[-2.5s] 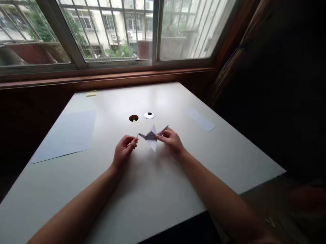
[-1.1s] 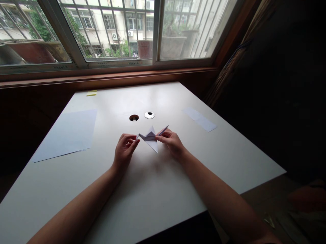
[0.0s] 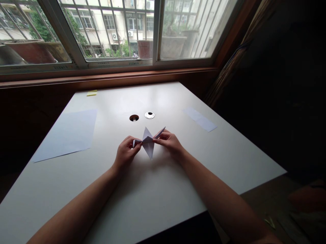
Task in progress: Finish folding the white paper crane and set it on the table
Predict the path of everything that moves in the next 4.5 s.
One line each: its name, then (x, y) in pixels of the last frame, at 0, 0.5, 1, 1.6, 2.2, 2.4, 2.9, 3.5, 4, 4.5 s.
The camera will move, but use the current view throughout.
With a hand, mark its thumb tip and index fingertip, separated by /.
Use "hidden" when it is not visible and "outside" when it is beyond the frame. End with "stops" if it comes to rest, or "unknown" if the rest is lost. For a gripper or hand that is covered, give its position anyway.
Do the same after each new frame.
left hand: (142, 143)/(142, 143) (141, 143)/(142, 142) (142, 144)/(143, 143) (143, 144)/(143, 143) (148, 149)/(146, 141) (148, 149)/(146, 141) (145, 147)/(146, 140) stops

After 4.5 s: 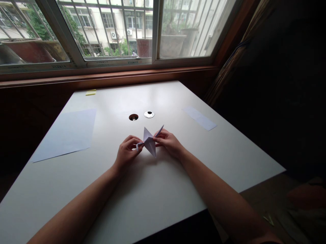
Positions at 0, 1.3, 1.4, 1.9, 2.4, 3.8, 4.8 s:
right hand: (155, 138)/(154, 138) (154, 139)/(153, 138) (154, 139)/(153, 137) (161, 137)/(161, 135) (157, 140)/(157, 136) (156, 138)/(156, 137) (159, 133)/(160, 136)

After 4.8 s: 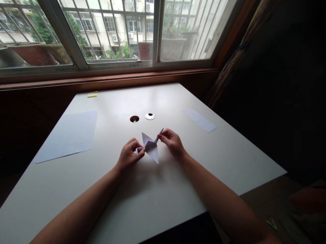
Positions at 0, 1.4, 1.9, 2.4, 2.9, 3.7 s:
white paper crane: (150, 146) (160, 131) (193, 124) (197, 125) (197, 126) (204, 126)
left hand: (145, 149)/(143, 152) (140, 143)/(141, 139) (140, 144)/(142, 142) (140, 146)/(143, 144) stops
right hand: (159, 135)/(161, 137) (166, 132)/(167, 129) (197, 126)/(199, 124) (201, 128)/(204, 127) (206, 130)/(208, 127) (218, 127)/(220, 127)

